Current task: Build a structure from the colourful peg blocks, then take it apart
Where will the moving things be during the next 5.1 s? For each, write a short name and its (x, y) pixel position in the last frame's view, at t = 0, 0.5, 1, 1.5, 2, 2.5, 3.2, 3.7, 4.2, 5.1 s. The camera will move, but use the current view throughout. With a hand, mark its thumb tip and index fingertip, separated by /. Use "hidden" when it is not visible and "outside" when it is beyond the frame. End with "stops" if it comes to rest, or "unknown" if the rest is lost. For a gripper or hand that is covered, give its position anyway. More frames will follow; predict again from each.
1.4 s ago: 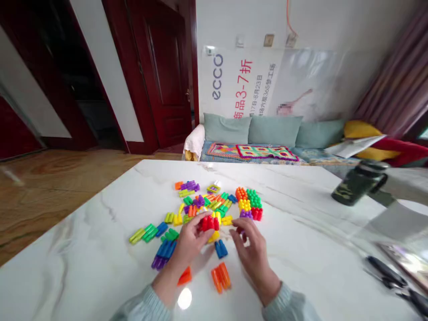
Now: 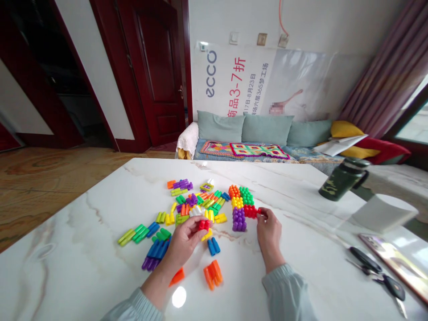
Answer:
red peg block: (203, 225) (202, 224) (209, 232) (261, 210) (253, 216) stops
left hand: (208, 229)/(208, 221) (206, 227)/(207, 221) (214, 233)/(210, 230) (210, 233)/(209, 231) (210, 233)/(211, 234) (214, 238)/(216, 239) (185, 222)/(192, 211) (191, 224)/(194, 214) (193, 219)/(192, 211) (188, 218)/(189, 210)
right hand: (261, 215)/(258, 210) (256, 212)/(256, 208) (213, 233)/(214, 230) (258, 211)/(258, 211) (251, 217)/(249, 216) (250, 216)/(250, 216) (229, 225)/(226, 226) (227, 225)/(225, 228) (223, 230)/(220, 234) (217, 241)/(214, 244)

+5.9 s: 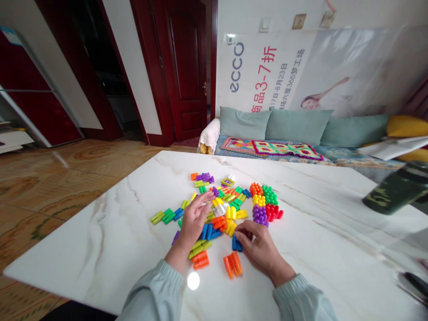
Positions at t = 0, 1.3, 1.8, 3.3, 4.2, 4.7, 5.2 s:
white peg block: (219, 210) (219, 210) (219, 210) (219, 210) (219, 210) (219, 210) (239, 228)
left hand: (210, 204)/(212, 194) (219, 234)/(215, 215) (219, 236)/(211, 213) (211, 229)/(215, 236) (207, 223)/(213, 215) (208, 222)/(211, 234) (208, 222)/(211, 234)
right hand: (237, 232)/(235, 237) (230, 222)/(228, 216) (218, 207)/(221, 200) (216, 239)/(216, 252) (224, 218)/(229, 218) (229, 211)/(222, 206) (229, 223)/(219, 214)

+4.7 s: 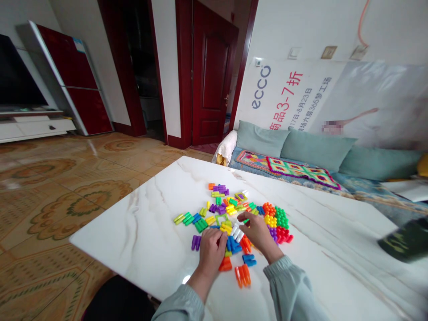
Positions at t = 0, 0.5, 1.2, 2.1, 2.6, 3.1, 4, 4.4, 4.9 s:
white peg block: (237, 234) (253, 248) (276, 269) (286, 252) (285, 248) stops
white peg block: hidden hidden (238, 229) (238, 229) (238, 229) (238, 229) (236, 221) (239, 238) (235, 239)
left hand: (224, 232)/(225, 243) (224, 232)/(225, 243) (225, 233)/(226, 242) (225, 233)/(226, 241) (225, 233)/(226, 242) (226, 232)/(226, 241) (225, 233)/(226, 239) (239, 248)/(235, 232) (231, 243)/(235, 234)
right hand: (243, 226)/(237, 220) (241, 237)/(232, 226) (268, 267)/(269, 265) (291, 257)/(287, 256) (290, 253)/(285, 252) (294, 255)/(289, 245) (236, 226)/(234, 214) (239, 237)/(240, 233) (237, 242)/(238, 240)

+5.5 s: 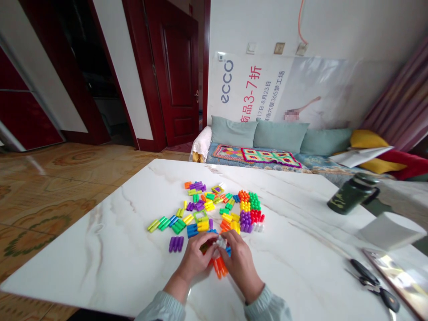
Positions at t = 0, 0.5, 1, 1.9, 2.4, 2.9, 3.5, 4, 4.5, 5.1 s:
white peg block: (221, 242) (274, 229) (267, 225) (263, 227) stops
white peg block: (222, 185) (222, 185) (222, 185) (222, 185) (222, 185) (222, 185) (222, 180) (206, 230) (218, 241) (244, 239)
left hand: (214, 244)/(218, 238) (214, 242)/(217, 238) (214, 241)/(218, 240) (214, 240)/(217, 241) (205, 234)/(209, 233) (216, 187)/(218, 182) (223, 182)/(223, 179) (204, 232)/(205, 228) (223, 251)/(221, 234) (222, 254)/(224, 237)
right hand: (223, 247)/(218, 238) (274, 228)/(278, 226) (267, 226)/(268, 220) (262, 229)/(267, 233) (206, 241)/(205, 235) (195, 250)/(195, 229) (197, 245)/(196, 225) (207, 233)/(206, 229) (219, 241)/(220, 239) (241, 239)/(243, 231)

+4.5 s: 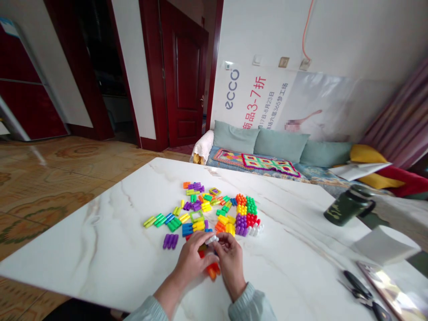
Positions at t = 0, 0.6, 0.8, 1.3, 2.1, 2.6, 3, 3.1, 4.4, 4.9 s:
white peg block: (212, 241) (238, 241) (235, 243) (255, 241) (258, 236) stops
lime green peg block: hidden hidden hidden hidden hidden hidden hidden hidden (205, 210) (207, 219)
orange peg block: (213, 270) (213, 270) (213, 270) (213, 270) (213, 270) (212, 262) (213, 250) (212, 248) hidden (210, 249)
left hand: (216, 251)/(215, 234) (215, 254)/(218, 237) (215, 254)/(218, 237) (215, 254)/(218, 238) (215, 253)/(218, 240) (192, 282)/(187, 230) (199, 256)/(201, 227) (199, 251)/(201, 226) (206, 214)/(209, 208) (207, 220)/(208, 217)
right hand: (213, 241)/(215, 239) (235, 241)/(238, 234) (231, 243)/(236, 238) (249, 240)/(255, 237) (250, 235)/(257, 236) (202, 272)/(211, 236) (207, 249)/(204, 229) (208, 246)/(204, 227) (209, 238)/(206, 227) (219, 230)/(214, 227)

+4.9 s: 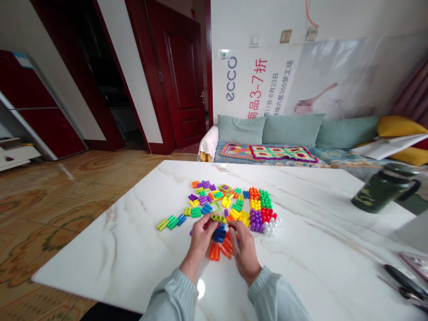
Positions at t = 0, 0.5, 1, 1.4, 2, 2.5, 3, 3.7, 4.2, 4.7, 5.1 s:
lime green peg block: (219, 218) (227, 230) (259, 235) stops
lime green peg block: (203, 239) (203, 239) (203, 239) (203, 239) (203, 239) (203, 239) (200, 235) (204, 218) (207, 221) (219, 227) (260, 223)
left hand: (218, 220)/(220, 216) (218, 231)/(226, 237) (218, 230)/(225, 234) (218, 229)/(224, 233) (211, 222)/(216, 221) (193, 230)/(194, 225) (199, 238)/(206, 230) (211, 218)/(208, 224) (211, 222)/(214, 222) (219, 233)/(220, 221) (220, 232)/(221, 222)
right hand: (231, 229)/(226, 226) (230, 233)/(230, 226) (263, 233)/(262, 232) (264, 235)/(263, 235) (231, 226)/(231, 222) (220, 231)/(218, 227) (218, 231)/(218, 224) (217, 235)/(219, 232) (224, 228)/(223, 220) (222, 231)/(221, 226) (267, 226)/(268, 221)

